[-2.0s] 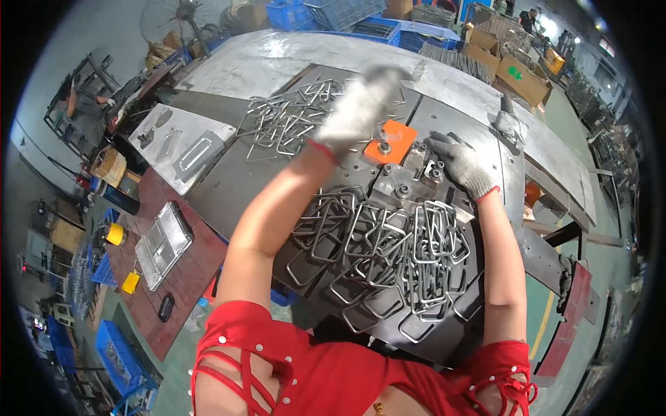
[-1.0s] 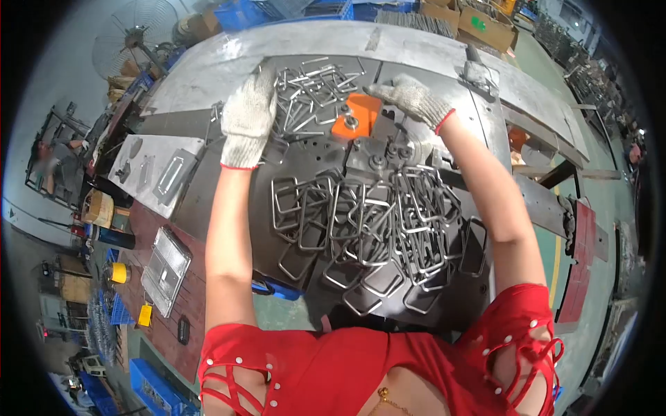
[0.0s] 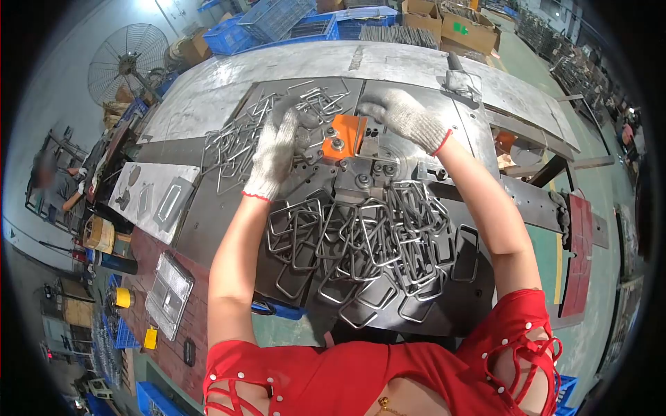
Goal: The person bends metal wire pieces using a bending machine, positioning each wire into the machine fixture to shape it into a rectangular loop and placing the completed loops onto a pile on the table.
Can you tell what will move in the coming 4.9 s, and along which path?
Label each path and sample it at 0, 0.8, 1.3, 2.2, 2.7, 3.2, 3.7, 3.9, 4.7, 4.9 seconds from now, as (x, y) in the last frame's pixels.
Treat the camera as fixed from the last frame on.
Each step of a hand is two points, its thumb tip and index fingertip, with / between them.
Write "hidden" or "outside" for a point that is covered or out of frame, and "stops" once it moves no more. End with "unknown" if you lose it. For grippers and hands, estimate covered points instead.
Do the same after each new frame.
bent steel wire loop: (359, 130) (369, 130) (371, 134) (374, 132) (374, 132) (375, 131) (370, 129) (370, 129) (268, 162) hidden
left hand: (295, 110)/(299, 98) (367, 110)/(370, 108) (364, 112)/(370, 117) (366, 114)/(369, 118) (367, 115)/(370, 120) (368, 116)/(372, 120) (368, 120)/(374, 119) (369, 121)/(375, 121) (281, 132)/(273, 122) (276, 175)/(267, 156)
right hand: (362, 109)/(363, 105) (399, 138)/(386, 131) (399, 140)/(385, 131) (403, 142)/(387, 132) (402, 140)/(386, 131) (401, 139)/(388, 131) (403, 138)/(388, 129) (405, 139)/(388, 128) (398, 137)/(389, 125) (385, 123)/(382, 117)

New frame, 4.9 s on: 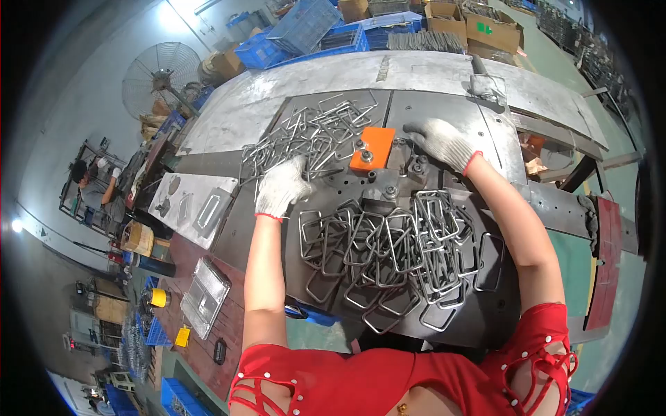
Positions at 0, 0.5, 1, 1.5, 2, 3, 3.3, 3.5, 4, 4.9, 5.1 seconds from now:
bent steel wire loop: hidden hidden (353, 205) (369, 136) (408, 126) (384, 146) (387, 145) (387, 149) (392, 143) stops
left hand: (309, 186)/(300, 168) (281, 140)/(273, 130) (290, 138)/(286, 128) (312, 140)/(317, 132) (312, 142)/(318, 135) (311, 142)/(318, 135) (311, 143)/(317, 136) (311, 144)/(316, 136) (311, 140)/(316, 134) stops
right hand: (411, 134)/(408, 128) (382, 133)/(402, 134) (341, 176)/(360, 179) (383, 116)/(374, 123) (420, 111)/(412, 117) (386, 165)/(390, 163) (386, 165)/(391, 161) (408, 137)/(413, 136) (413, 138)/(401, 128) (406, 130)/(404, 126) (410, 133)/(407, 128)

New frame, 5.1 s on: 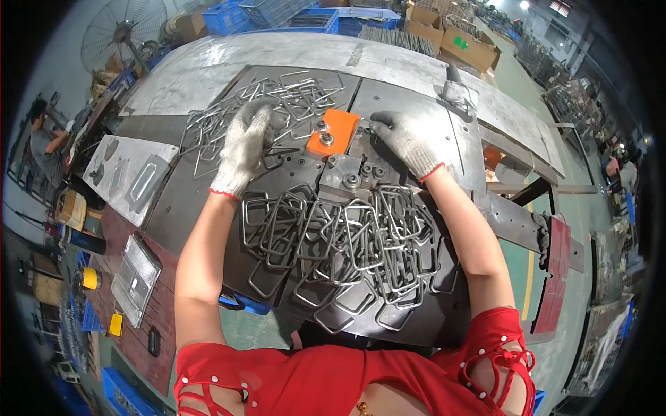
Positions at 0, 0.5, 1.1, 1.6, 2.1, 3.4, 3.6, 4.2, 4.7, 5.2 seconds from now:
bent steel wire loop: (359, 129) (360, 131) (368, 130) (367, 133) (368, 133) (367, 134) (367, 134) (365, 133) (366, 133) (359, 103)
left hand: (269, 108)/(276, 104) (269, 104)/(276, 101) (375, 98)/(381, 105) (368, 109)/(369, 120) (365, 105)/(362, 123) stops
right hand: (379, 123)/(376, 118) (388, 136)/(381, 129) (391, 139)/(386, 134) stops

